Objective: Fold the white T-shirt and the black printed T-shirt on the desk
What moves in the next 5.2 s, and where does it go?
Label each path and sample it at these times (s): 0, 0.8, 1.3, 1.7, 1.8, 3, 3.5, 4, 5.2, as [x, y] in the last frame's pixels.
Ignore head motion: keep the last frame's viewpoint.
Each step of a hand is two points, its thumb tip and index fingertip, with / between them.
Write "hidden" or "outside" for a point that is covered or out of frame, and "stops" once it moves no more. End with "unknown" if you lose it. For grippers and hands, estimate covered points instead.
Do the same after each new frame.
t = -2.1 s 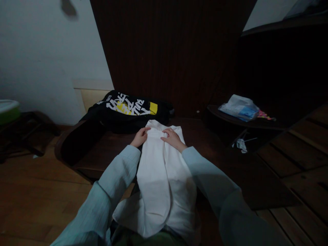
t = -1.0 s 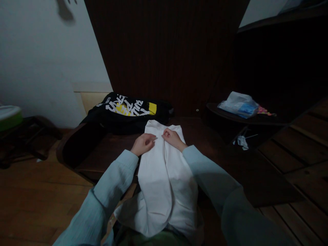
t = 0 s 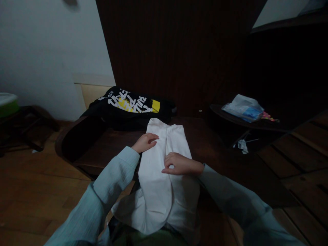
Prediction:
left hand: [156, 142]/[159, 140] [156, 142]/[160, 140] [156, 142]/[160, 140] [165, 168]/[171, 165] [164, 171]/[171, 167] [148, 179]/[150, 178] [140, 177]/[139, 174] [138, 176]/[140, 173] [138, 180]/[138, 186]
right hand: [163, 173]/[169, 175] [167, 152]/[168, 151] [166, 148]/[167, 145] [165, 148]/[167, 146] [165, 147]/[167, 146] [166, 148]/[167, 146] [165, 146]/[168, 145] [164, 161]/[164, 154] [164, 162]/[165, 156]

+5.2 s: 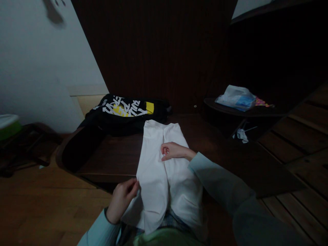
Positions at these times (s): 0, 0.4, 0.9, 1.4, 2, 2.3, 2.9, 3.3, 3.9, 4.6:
white T-shirt: [166, 176] [166, 175] [168, 173] [171, 173] [170, 171] [167, 174] stops
left hand: [139, 182]/[140, 188] [137, 178]/[137, 180] [163, 186]/[166, 180] [169, 169]/[166, 157] [169, 175]/[166, 159] [159, 142]/[158, 145] [148, 130]/[148, 127] [144, 130]/[144, 129] [148, 130]/[148, 130] [159, 143]/[162, 136]
right hand: [163, 162]/[164, 155] [164, 160]/[164, 156] [161, 151]/[163, 149] [162, 146]/[160, 139] [159, 134]/[157, 130] [159, 133]/[157, 130] [159, 133]/[157, 128] [160, 133]/[157, 129] [159, 133]/[158, 129] [163, 134]/[164, 131]

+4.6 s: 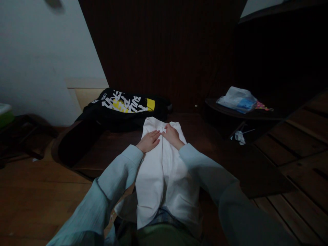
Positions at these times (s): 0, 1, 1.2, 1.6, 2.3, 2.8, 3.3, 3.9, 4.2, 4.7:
left hand: [159, 141]/[161, 134] [159, 141]/[162, 135] [162, 146]/[163, 145] [170, 154]/[168, 155] [173, 155]/[168, 158] [175, 152]/[166, 154] [173, 160]/[164, 156] [171, 166]/[175, 163] [168, 162]/[169, 161] [172, 162]/[172, 152]

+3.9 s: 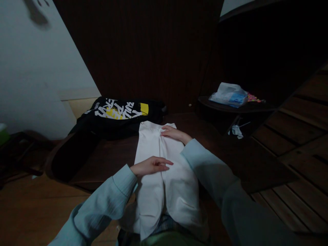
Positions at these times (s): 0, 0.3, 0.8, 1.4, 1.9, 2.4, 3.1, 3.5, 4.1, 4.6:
white T-shirt: [166, 178] [164, 178] [164, 180] [164, 180] [162, 178] [162, 174] [161, 155] [159, 152] [166, 150] [171, 150]
left hand: [169, 170]/[173, 166] [165, 166]/[167, 165] [169, 166]/[169, 154] [165, 165]/[168, 155] [144, 145]/[142, 141] [145, 135]/[145, 136] [150, 112]/[147, 99] [149, 143]/[151, 139] [164, 141]/[161, 133] [165, 130]/[162, 126]
right hand: [161, 134]/[160, 130] [162, 135]/[161, 132] [162, 135]/[158, 130] [182, 141]/[179, 139] [176, 137]/[177, 136] [171, 132]/[171, 132] unknown

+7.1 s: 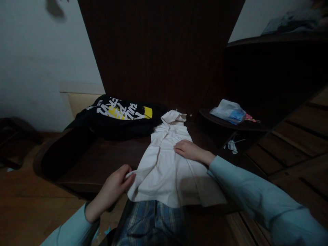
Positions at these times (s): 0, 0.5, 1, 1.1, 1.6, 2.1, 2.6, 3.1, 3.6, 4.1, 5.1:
white T-shirt: [169, 159] [172, 161] [172, 159] [173, 159] [173, 159] [174, 160] [174, 160] [173, 162] [174, 161] [173, 163] [176, 161]
left hand: [134, 175]/[131, 179] [167, 189]/[164, 191] [187, 208]/[181, 210] [182, 206]/[176, 208] [159, 190]/[161, 183] [204, 210]/[198, 188] [204, 195]/[206, 199] [207, 197]/[210, 197] [191, 197]/[193, 204] [181, 202]/[181, 209] [187, 195]/[188, 196]
right hand: [174, 152]/[172, 152] [162, 138]/[161, 144] [171, 144]/[172, 144] [171, 144]/[172, 144] [176, 140]/[177, 140] [179, 148]/[183, 147] [179, 145]/[183, 148] [176, 152]/[176, 142] [174, 138]/[176, 139] [178, 136]/[177, 145] [203, 208]/[210, 191]

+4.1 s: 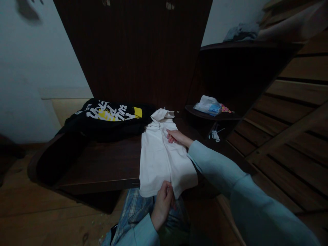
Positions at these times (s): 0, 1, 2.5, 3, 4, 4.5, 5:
left hand: [172, 184]/[173, 191] [175, 176]/[177, 178] [171, 186]/[168, 194] [164, 189]/[165, 200] [135, 191]/[136, 195] [144, 167]/[147, 164] [157, 149]/[156, 142]
right hand: [167, 131]/[167, 139] [191, 187]/[196, 173] [164, 128]/[164, 129] [156, 140]/[158, 134] [156, 142]/[157, 135] [178, 146]/[176, 143] [190, 167]/[195, 169]

